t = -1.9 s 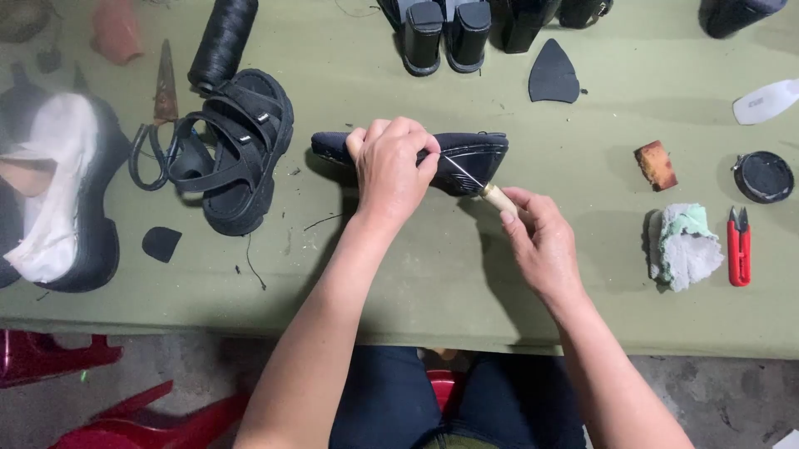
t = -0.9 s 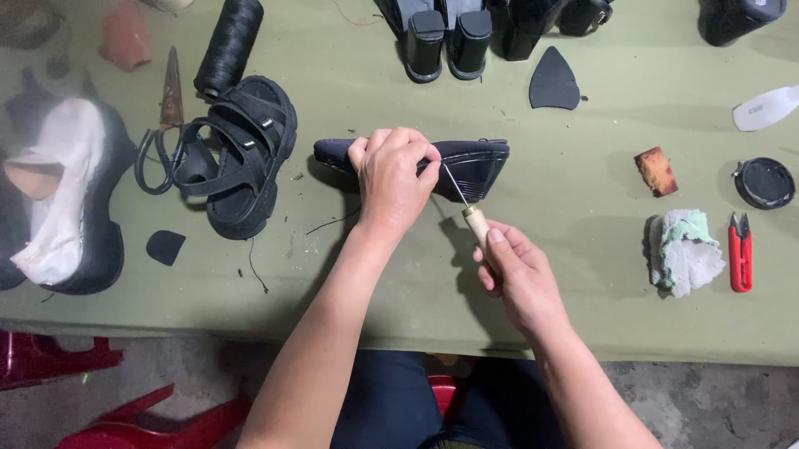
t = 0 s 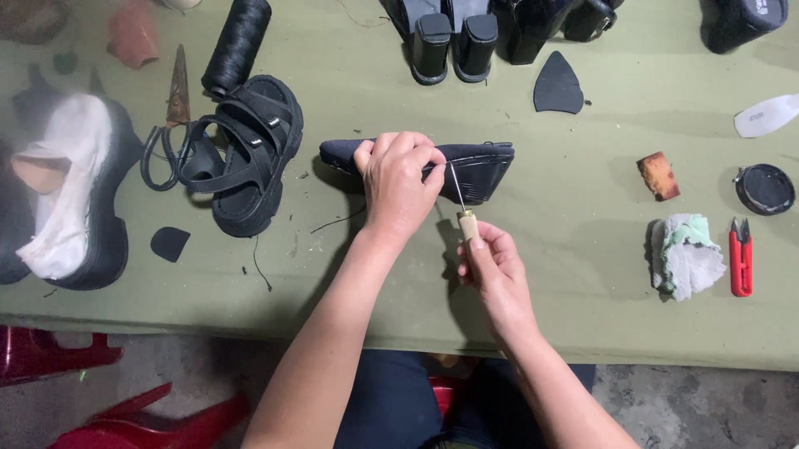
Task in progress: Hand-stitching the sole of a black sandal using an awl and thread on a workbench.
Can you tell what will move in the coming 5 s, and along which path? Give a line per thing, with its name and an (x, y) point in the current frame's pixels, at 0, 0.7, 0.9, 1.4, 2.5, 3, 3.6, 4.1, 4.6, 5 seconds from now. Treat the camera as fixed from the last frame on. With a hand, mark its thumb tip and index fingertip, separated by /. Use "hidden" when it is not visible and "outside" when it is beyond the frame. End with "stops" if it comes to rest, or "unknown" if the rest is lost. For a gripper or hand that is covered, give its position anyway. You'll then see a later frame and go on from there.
wooden-handled awl: (467, 222) (459, 226) (461, 229) (467, 233) (482, 227) (485, 219) (495, 211) (506, 203) (498, 206) (492, 225)
left hand: (439, 166)/(437, 166) (441, 165)/(438, 168) (441, 165)/(437, 167) (438, 177)/(439, 171) (435, 179)/(437, 173) (436, 180)/(443, 168) (431, 183)/(442, 155) stops
right hand: (476, 239)/(470, 230) (461, 248)/(460, 232) (461, 253)/(461, 238) (469, 249)/(464, 240) (473, 249)/(490, 231) (488, 236)/(496, 223) (498, 227)/(502, 216) (513, 217)/(520, 206) (509, 217)/(513, 211) (504, 238)/(508, 228)

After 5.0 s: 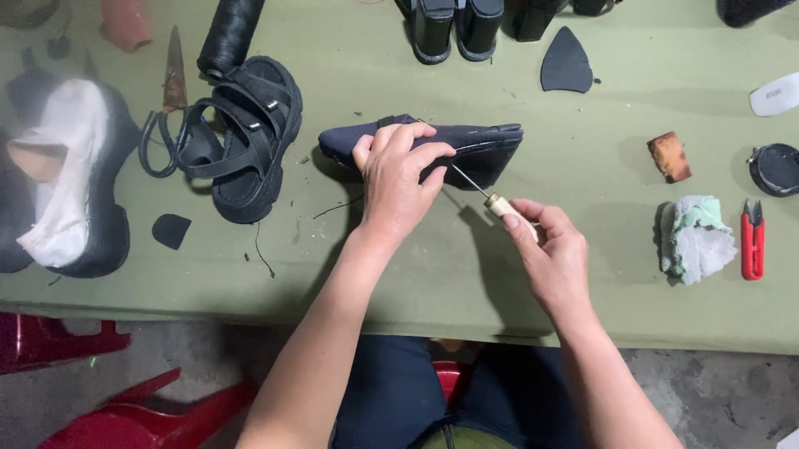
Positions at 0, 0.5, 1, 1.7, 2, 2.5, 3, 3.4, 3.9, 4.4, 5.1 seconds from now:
wooden-handled awl: (498, 206) (499, 200) (498, 200) (496, 204) (497, 184) (492, 133) (491, 128) (495, 136) (524, 172) (497, 210) (482, 215)
left hand: (439, 168)/(449, 154) (443, 162)/(447, 155) (440, 156)/(444, 155) (441, 155)/(446, 152) (441, 153)/(444, 152) (440, 151)/(448, 153) (437, 150)/(444, 153) (440, 152)/(446, 154) (439, 168)/(436, 155) (436, 184)/(430, 167) (438, 165)/(437, 153)
right hand: (510, 219)/(515, 209) (510, 219)/(517, 203) (507, 220)/(519, 197) (505, 225)/(513, 205) (508, 199)/(519, 182) (514, 108)/(521, 73) (521, 97)/(529, 56) (526, 109)/(539, 70) (574, 171)/(576, 156) (534, 212)/(517, 211) (498, 232)/(486, 223)

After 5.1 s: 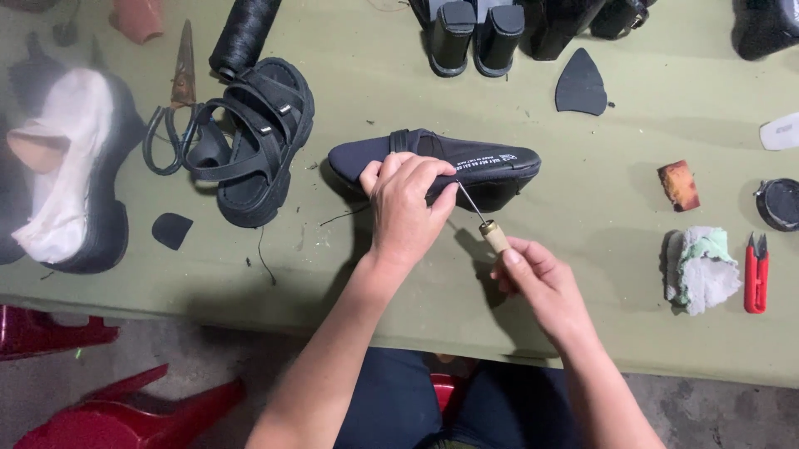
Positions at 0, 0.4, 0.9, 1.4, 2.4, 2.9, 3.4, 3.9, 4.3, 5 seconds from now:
black slip-on shoe: (434, 167) (436, 161) (437, 161) (433, 169) (433, 232) (437, 240) stops
wooden-handled awl: (493, 236) (490, 224) (502, 227) (523, 241) (568, 219) (552, 239) stops
left hand: (453, 183)/(453, 172) (458, 167)/(456, 159) (455, 161)/(456, 153) (444, 194)/(446, 186) (402, 255)/(425, 258) (425, 252)/(443, 248) (433, 251)/(436, 253) (429, 248)/(434, 254) stops
right hand: (508, 255)/(496, 244) (497, 250)/(500, 228) (505, 251)/(511, 234) (532, 264)/(517, 254) (536, 216)/(545, 196) (520, 237)/(533, 221) (517, 245)/(544, 219) stops

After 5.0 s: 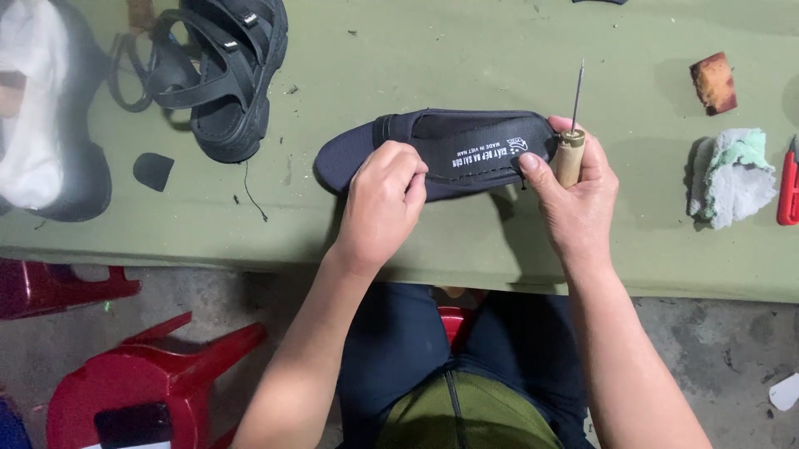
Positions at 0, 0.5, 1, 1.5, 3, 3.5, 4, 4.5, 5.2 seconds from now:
black slip-on shoe: (437, 155) (437, 167) (438, 174) (438, 172) (451, 175) (454, 151) (454, 145) stops
wooden-handled awl: (569, 151) (573, 167) (574, 171) (571, 171) (597, 216) (505, 275) (508, 238) (497, 227) (493, 225)
black stitching thread: (421, 118) (424, 128) (366, 140) (302, 152) stops
left hand: (417, 168)/(423, 175) (413, 181)/(424, 189) (345, 120)/(353, 130) (409, 206)/(431, 201) (425, 189)/(440, 198) (416, 174)/(447, 165) (445, 174)/(447, 142) (445, 161)/(450, 142) (447, 144)/(446, 149)
right hand: (526, 160)/(558, 126) (525, 176)/(561, 139) (529, 178)/(563, 140) (529, 173)/(556, 141) (555, 218)/(570, 185) (502, 290)/(494, 259) (513, 245)/(505, 206) (500, 236)/(491, 195) (500, 235)/(487, 194)

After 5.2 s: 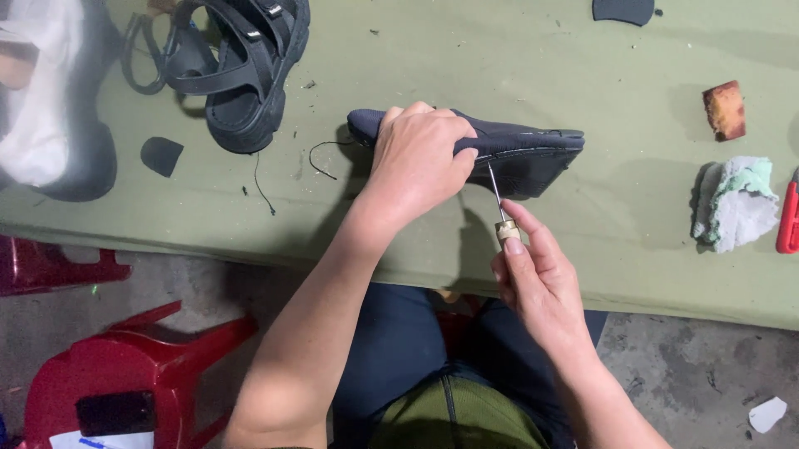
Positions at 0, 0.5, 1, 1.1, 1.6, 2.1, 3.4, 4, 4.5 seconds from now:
wooden-handled awl: (508, 233) (508, 229) (507, 230) (505, 231) (508, 229) (508, 221) (497, 228) (486, 253) (488, 261)
left hand: (467, 150)/(464, 154) (465, 153)/(469, 148) (465, 156)/(470, 146) (466, 155)/(470, 145) (464, 161)/(468, 148) (462, 165)/(466, 151) (464, 183)/(465, 175) (444, 178)/(452, 190) (446, 187)/(455, 199)
right hand: (515, 244)/(504, 203) (514, 238)/(504, 199) (514, 241)/(504, 202) (513, 239)/(501, 200) (511, 244)/(503, 204) (507, 250)/(504, 208) (498, 254)/(499, 207) (484, 265)/(492, 231) (485, 270)/(485, 242)

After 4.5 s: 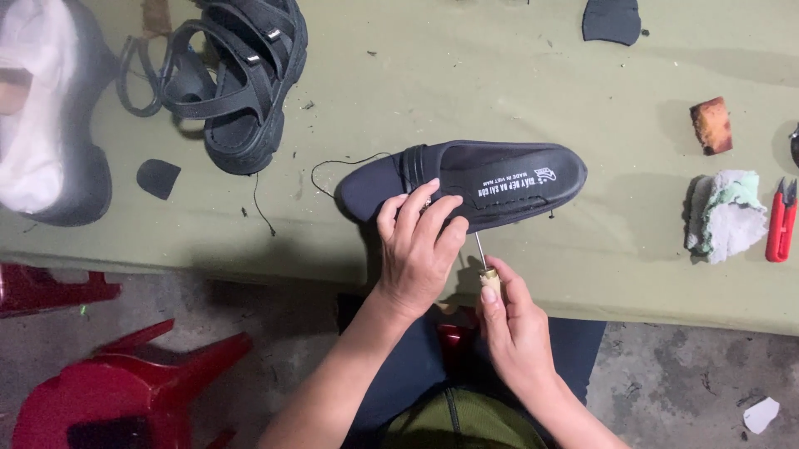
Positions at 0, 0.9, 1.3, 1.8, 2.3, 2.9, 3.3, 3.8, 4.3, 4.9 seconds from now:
black slip-on shoe: (462, 186) (474, 198) (476, 192) (469, 186) (462, 182) (469, 174) stops
wooden-handled awl: (491, 282) (511, 284) (520, 261) (521, 238) (519, 209) (514, 237) (505, 254) (503, 257) (497, 262) (510, 259)
left hand: (449, 213)/(458, 225) (458, 231)/(474, 215) (468, 219)/(477, 195) (464, 217)/(475, 190) (450, 206)/(467, 196) (449, 193)/(475, 198) (461, 188)/(484, 194) (467, 188)/(482, 198) (465, 193)/(482, 202) (473, 191)/(483, 207)
right hand: (488, 292)/(487, 262) (515, 287)/(493, 272) (520, 284)/(521, 239) (558, 277)/(517, 222) (561, 234)/(539, 225) (513, 260)/(515, 220) (502, 266)/(502, 229) (500, 269)/(496, 233) (496, 269)/(493, 232) (507, 270)/(500, 232)

